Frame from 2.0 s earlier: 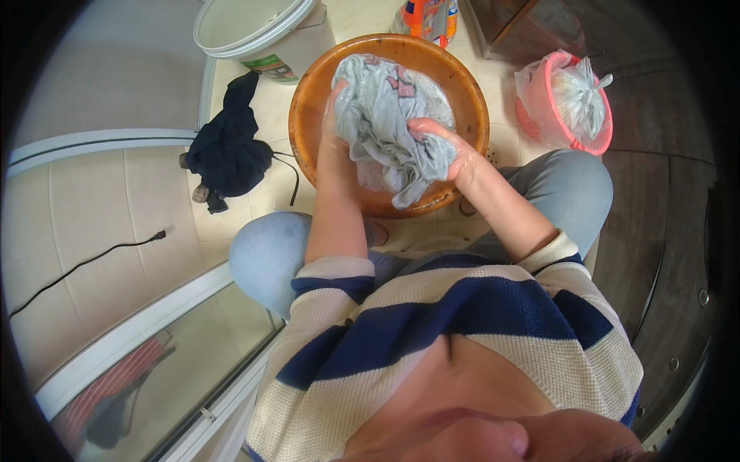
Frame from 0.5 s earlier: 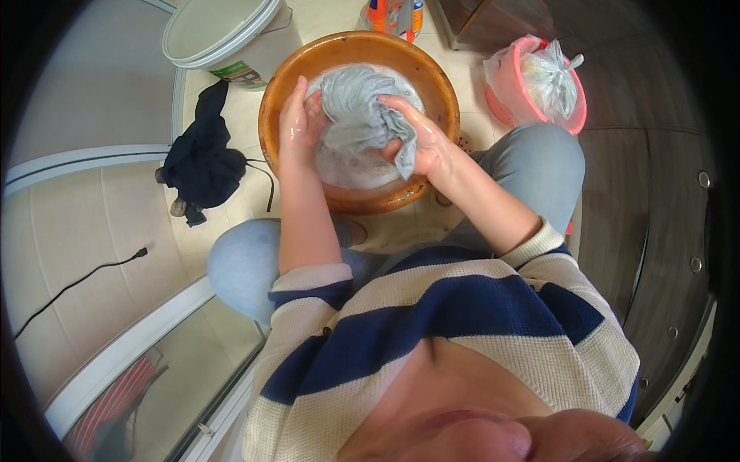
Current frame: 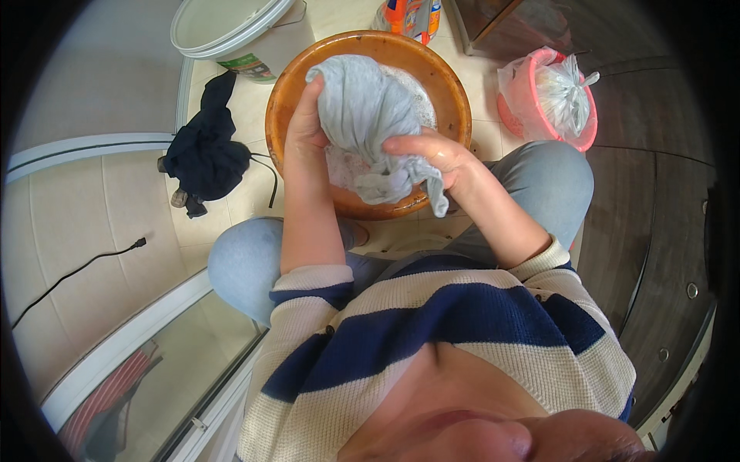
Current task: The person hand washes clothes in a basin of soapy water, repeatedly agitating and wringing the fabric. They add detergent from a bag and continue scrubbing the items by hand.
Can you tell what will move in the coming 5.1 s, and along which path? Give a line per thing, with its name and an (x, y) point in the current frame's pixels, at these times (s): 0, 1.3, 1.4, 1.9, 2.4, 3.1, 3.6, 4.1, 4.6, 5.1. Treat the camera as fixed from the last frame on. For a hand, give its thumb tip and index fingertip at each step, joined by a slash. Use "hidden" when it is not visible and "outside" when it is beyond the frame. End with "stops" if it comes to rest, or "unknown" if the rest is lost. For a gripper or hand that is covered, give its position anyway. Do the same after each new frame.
light grey garment: (370, 121) (375, 123) (371, 122) (380, 117) (379, 125) (390, 120) (382, 123) (387, 133) (390, 142) (400, 142)
left hand: (316, 74)/(345, 67) (360, 82)/(344, 78) (333, 75)/(336, 77) (290, 82)/(349, 53) (380, 79)/(377, 69) (391, 79)/(374, 74) (356, 75)/(345, 78) (320, 77)/(364, 68) (385, 105)/(393, 82) (413, 110)/(397, 87)
right hand: (383, 144)/(364, 136) (376, 147)/(394, 120) (389, 123)/(378, 133) (430, 117)/(389, 131) (373, 163)/(366, 139) (372, 155)/(384, 130) (380, 150)/(399, 130) (434, 121)/(380, 151) (392, 181)/(382, 171) (379, 177)/(380, 153)

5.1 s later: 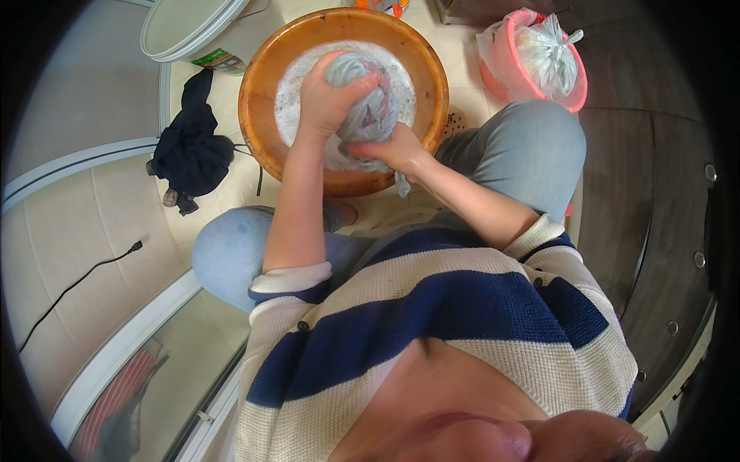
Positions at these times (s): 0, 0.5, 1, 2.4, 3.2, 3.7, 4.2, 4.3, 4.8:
light grey garment: (368, 113) (359, 110) (356, 125) hidden hidden hidden hidden hidden hidden
yellow plaid garment: hidden hidden hidden (363, 111) (352, 105) (355, 105) (364, 119) (347, 122) (327, 138)
left hand: (375, 78)/(358, 59) (353, 81)/(325, 71) (308, 87)/(326, 95) (330, 109)/(334, 117) (334, 95)/(325, 95) (400, 141)/(394, 127) (327, 100)/(333, 108) (314, 98)/(336, 102) (313, 96)/(333, 87)
right hand: (351, 151)/(352, 128) (346, 149)/(360, 123) (361, 139)/(363, 149) (367, 121)/(370, 111) (366, 88)/(374, 89) (371, 102)/(377, 99) (367, 81)/(366, 86) (340, 98)/(341, 97) (316, 118)/(326, 115)

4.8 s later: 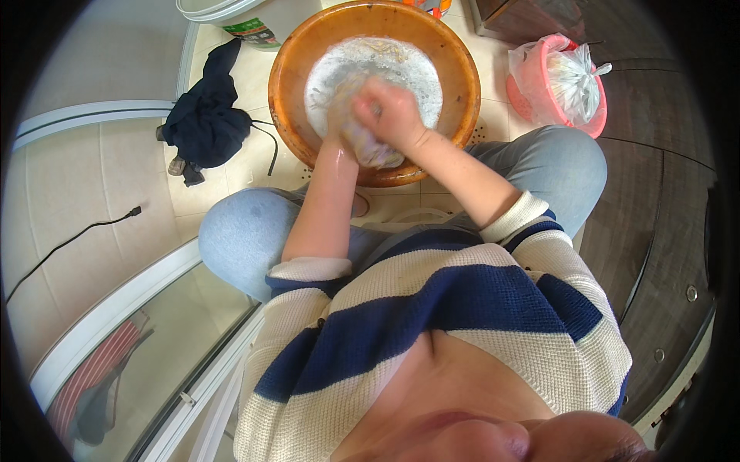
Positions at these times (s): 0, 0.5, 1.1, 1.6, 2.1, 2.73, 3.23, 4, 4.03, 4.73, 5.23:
yellow plaid garment: (361, 125) (386, 106) (341, 108) (387, 92) (372, 91) (403, 89) (382, 106) (382, 81) (381, 82) (378, 99) (391, 87)
left hand: (353, 81)/(374, 76) (349, 68)/(365, 63) (337, 85)/(370, 76) (369, 81)/(381, 75) (363, 79)/(368, 75) (412, 110)/(403, 95) (359, 54)/(378, 55) (263, 53)/(272, 61) (273, 53)/(280, 62) (371, 86)/(379, 78) (381, 92)/(372, 84)
right hand: (356, 103)/(366, 102) (403, 82)/(399, 97) (331, 145)/(345, 127) (395, 69)/(397, 68) (373, 78)/(384, 72) (447, 54)/(431, 54) (406, 84)/(404, 90) (516, 43)/(501, 31) (514, 44)/(500, 32) (378, 75)/(398, 78) (430, 56)/(428, 70)

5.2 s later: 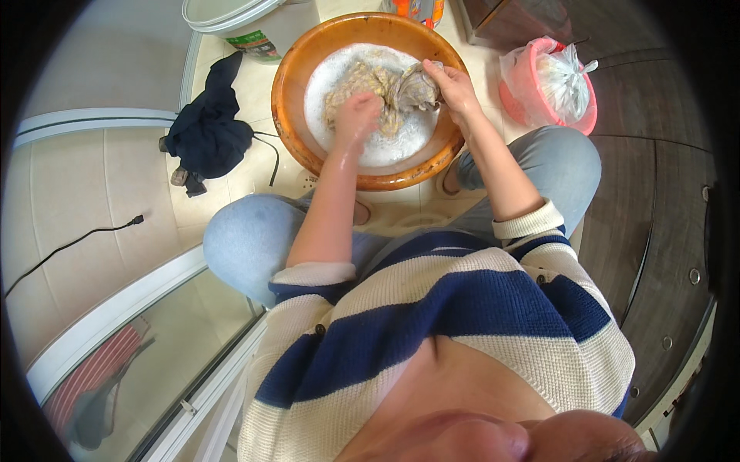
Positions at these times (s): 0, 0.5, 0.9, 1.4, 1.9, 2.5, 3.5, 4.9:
yellow plaid garment: (387, 92) (365, 107) (340, 101) (342, 93) (343, 99) (352, 108) (353, 119) (353, 119)
orange Tide detergent bag: (415, 10) (415, 10) (415, 10) (415, 10) (415, 10) (415, 10) outside (536, 24)
left hand: (378, 99)/(368, 92) (344, 86)/(343, 87) (335, 107)/(328, 107) (350, 120)/(350, 122) (348, 127)/(348, 130) (355, 76)/(353, 80) outside unknown
right hand: (423, 62)/(422, 76) (470, 92)/(478, 65) (600, 205)/(603, 206) (533, 234)/(529, 243) (605, 177)/(596, 172) (514, 92)/(512, 92) (500, 119)/(504, 114) (571, 42)/(516, 50)

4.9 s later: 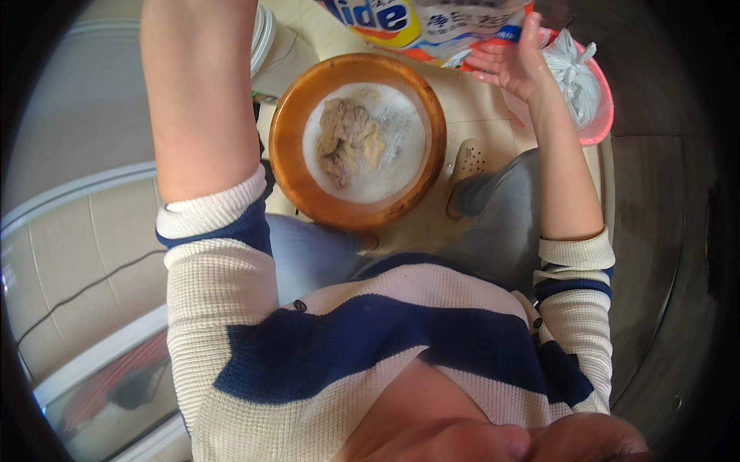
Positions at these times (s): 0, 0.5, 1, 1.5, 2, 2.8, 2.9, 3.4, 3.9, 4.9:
orange Tide detergent bag: (422, 23) (366, 72) (367, 81) (402, 144) (415, 149) (408, 141) (406, 147) (392, 147) (389, 142) (394, 136)
right hand: (528, 15)/(480, 46) (501, 22)/(478, 37) (531, 5)/(519, 8) (607, 21)/(587, 10) (624, 35)/(598, 23) (632, 39)/(598, 30) (631, 38)/(596, 32) (622, 37)/(585, 44) (614, 36)/(578, 38) (607, 39)/(570, 31)

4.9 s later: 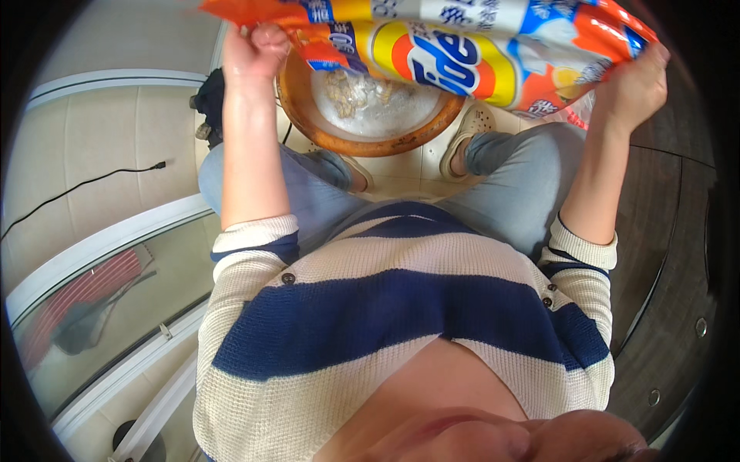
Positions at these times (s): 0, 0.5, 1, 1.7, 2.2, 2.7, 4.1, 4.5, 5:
yellow plaid garment: (356, 92) (356, 92) (356, 92) (356, 92) (356, 92) (356, 92) (394, 98) (384, 85) (383, 96)
orange Tide detergent bag: (451, 49) (447, 45) outside outside outside (495, 8) stops
left hand: (245, 16)/(255, 23) outside unknown
right hand: (648, 44)/(619, 29) (647, 56)/(620, 40) (654, 115)/(632, 85) (621, 127)/(607, 102) (593, 101)/(581, 96) (551, 86)/(548, 86) (409, 83)/(414, 78) (385, 93)/(392, 82) (389, 91)/(395, 80)

